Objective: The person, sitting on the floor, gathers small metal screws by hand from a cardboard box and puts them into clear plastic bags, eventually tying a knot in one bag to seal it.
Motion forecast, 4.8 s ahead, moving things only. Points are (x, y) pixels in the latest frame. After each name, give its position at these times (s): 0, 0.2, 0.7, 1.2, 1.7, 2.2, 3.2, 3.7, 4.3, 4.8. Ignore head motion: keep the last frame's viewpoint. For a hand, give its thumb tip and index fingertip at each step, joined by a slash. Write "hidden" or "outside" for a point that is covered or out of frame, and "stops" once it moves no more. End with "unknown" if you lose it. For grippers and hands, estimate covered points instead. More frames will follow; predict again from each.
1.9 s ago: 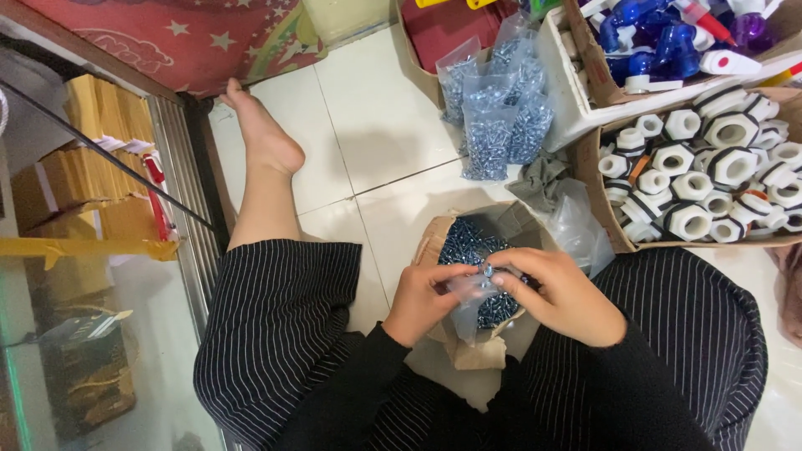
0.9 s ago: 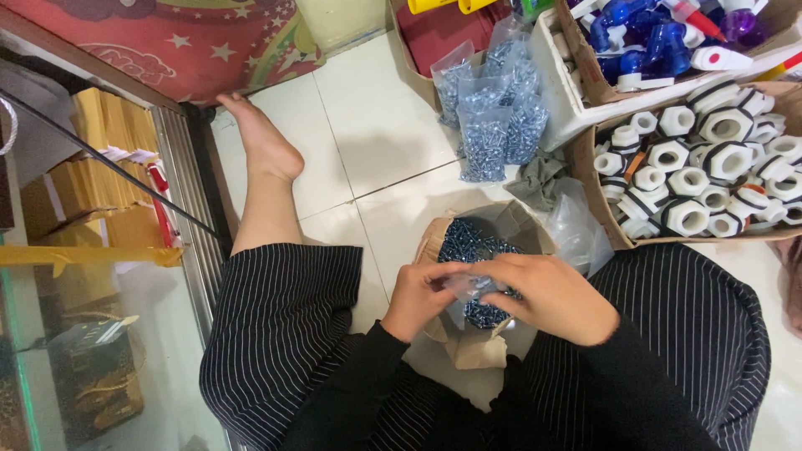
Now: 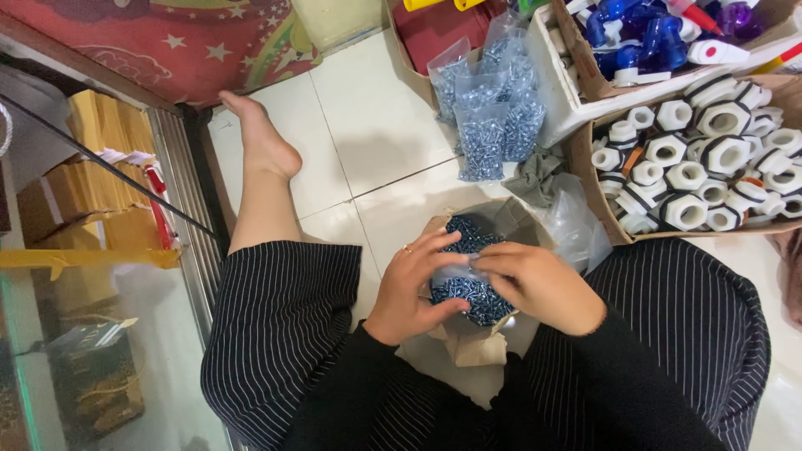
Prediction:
clear plastic bag: (456, 276) (460, 267) (475, 276) (475, 241) (476, 274) (482, 240) (461, 251) (463, 238) (464, 250) (464, 249)
handful of small metal screws: hidden hidden hidden hidden hidden hidden hidden (460, 302) (484, 234) (483, 231)
left hand: (476, 308)/(472, 259) (473, 272)/(461, 271) (442, 267)/(450, 272) (454, 245)/(464, 249) (453, 265)/(446, 269) (463, 274)/(459, 287) (435, 231)/(445, 235) (437, 231)/(449, 236) (458, 251)/(452, 250) (469, 256)/(453, 251)
right hand: (489, 276)/(471, 267) (486, 279)/(472, 258) (478, 307)/(470, 306) (492, 265)/(486, 260) (458, 168)/(478, 164) (470, 154)/(479, 164) (451, 288)/(454, 278) (459, 312)/(452, 310) (476, 242)/(473, 225) (475, 237)/(476, 229)

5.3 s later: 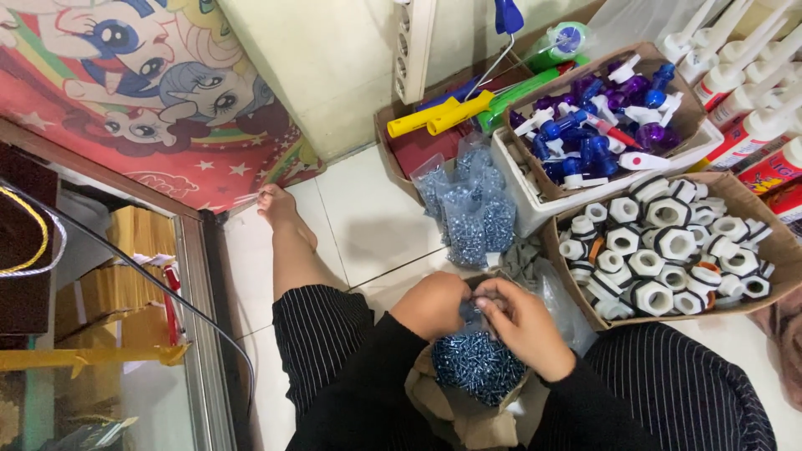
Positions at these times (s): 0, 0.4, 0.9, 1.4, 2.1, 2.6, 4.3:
left hand: (477, 322)/(455, 319) (477, 322)/(457, 315) (463, 314)/(457, 311) (281, 200)/(272, 194) (274, 191)/(266, 185) (376, 255)/(376, 248) (280, 194)/(272, 188)
right hand: (481, 307)/(473, 297) (478, 310)/(470, 300) (472, 313)/(477, 299) (481, 369)/(490, 367) (452, 326)/(459, 334) (489, 325)/(484, 335) (496, 349)/(489, 347)

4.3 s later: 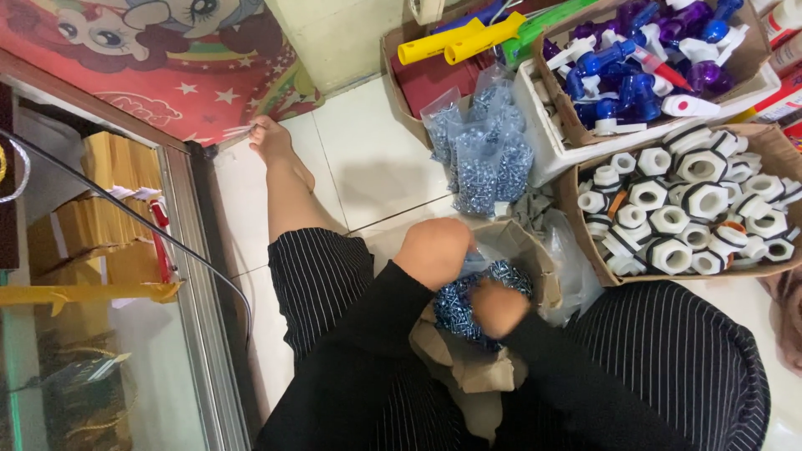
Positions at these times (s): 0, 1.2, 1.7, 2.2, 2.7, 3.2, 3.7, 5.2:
clear plastic bag: (474, 262) (485, 267) (492, 277) (495, 273) stops
left hand: (267, 127)/(257, 120) (262, 128)/(250, 117) (481, 252)/(492, 251) (481, 253)/(489, 255) (473, 252)/(484, 254) (480, 260)/(471, 254) (482, 251)/(469, 266) (481, 249)/(480, 257)
right hand: (491, 301)/(485, 298) (470, 318)/(468, 321) (514, 273)/(498, 261) (511, 277)/(495, 251) (489, 321)/(480, 316) (445, 309)/(448, 313) (463, 325)/(463, 330) (512, 265)/(506, 245)

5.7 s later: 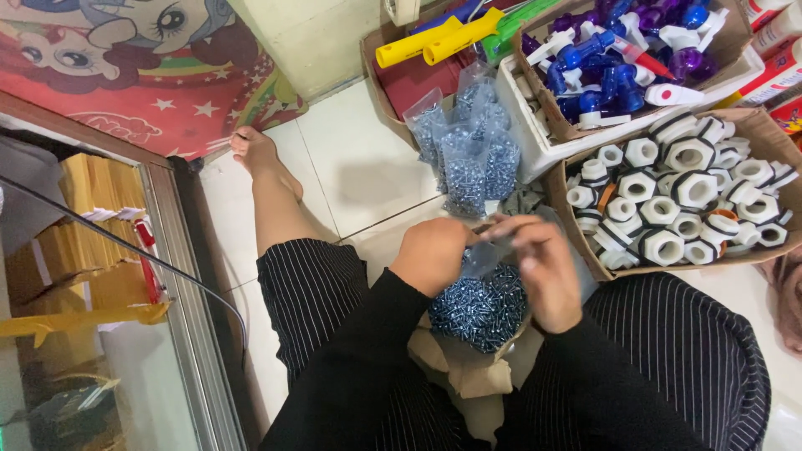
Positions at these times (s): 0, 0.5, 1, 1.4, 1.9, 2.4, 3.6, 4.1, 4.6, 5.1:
clear plastic bag: (482, 254) (481, 255) (479, 255) (479, 257) (478, 261) (481, 254) (485, 253) (483, 273) (487, 275) (489, 266)
left hand: (461, 247)/(461, 253) (463, 242)/(468, 246) (461, 243)/(464, 245) (469, 243)/(468, 251) (468, 244)/(466, 249) (464, 247)/(465, 252) (469, 239)/(460, 251) (478, 247)/(490, 250) (475, 266)/(481, 253) (477, 247)/(482, 247)
right hand: (520, 256)/(509, 250) (457, 318)/(454, 297) (459, 302)/(464, 307) (495, 279)/(475, 288) (495, 256)/(484, 240) (517, 253)/(505, 231) (457, 303)/(461, 307) (503, 271)/(484, 267) (495, 261)/(485, 263) (496, 256)/(504, 264)

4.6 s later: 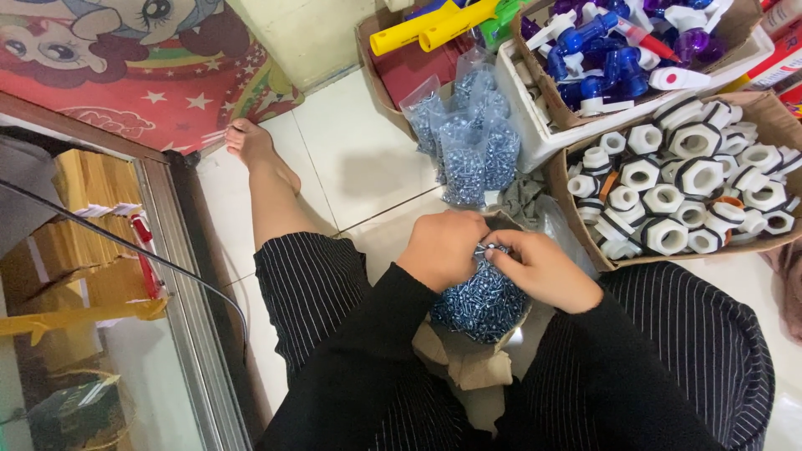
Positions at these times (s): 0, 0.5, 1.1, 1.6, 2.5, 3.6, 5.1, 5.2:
clear plastic bag: (482, 266) (484, 256) (482, 251) stops
left hand: (470, 257)/(477, 244) (472, 238)/(478, 237) (471, 228)/(469, 228) (474, 229)/(471, 229) (469, 226)/(467, 222) (467, 226)/(466, 222) (474, 225)/(470, 228) (474, 226)/(471, 229)
right hand: (491, 252)/(481, 253) (491, 247)/(500, 254) (493, 247)/(498, 259) (487, 240)/(481, 234) (497, 235)/(473, 222) (493, 232)/(497, 198) (495, 242)/(498, 231) (495, 239)/(499, 227)

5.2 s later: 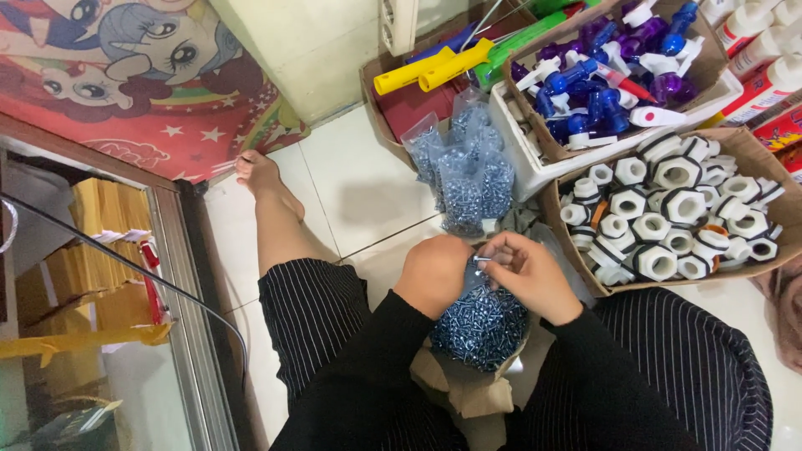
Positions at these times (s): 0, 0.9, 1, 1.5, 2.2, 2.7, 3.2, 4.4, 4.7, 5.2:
left hand: (468, 257)/(466, 260) (466, 253)/(463, 258) (465, 251)/(462, 255) (463, 256)/(459, 257) (461, 255)/(455, 266) (468, 272)/(461, 267) (465, 271)/(460, 270) (468, 281)/(453, 258) (460, 262)/(457, 247) (458, 277)/(458, 283)
right hand: (487, 269)/(491, 257) (482, 275)/(478, 248) (476, 268)/(475, 244) (482, 339)/(478, 314) (484, 322)/(472, 321) (479, 268)/(476, 257) (489, 275)/(476, 261) (489, 309)/(488, 315) (458, 333)/(458, 317) (451, 323)/(460, 330)

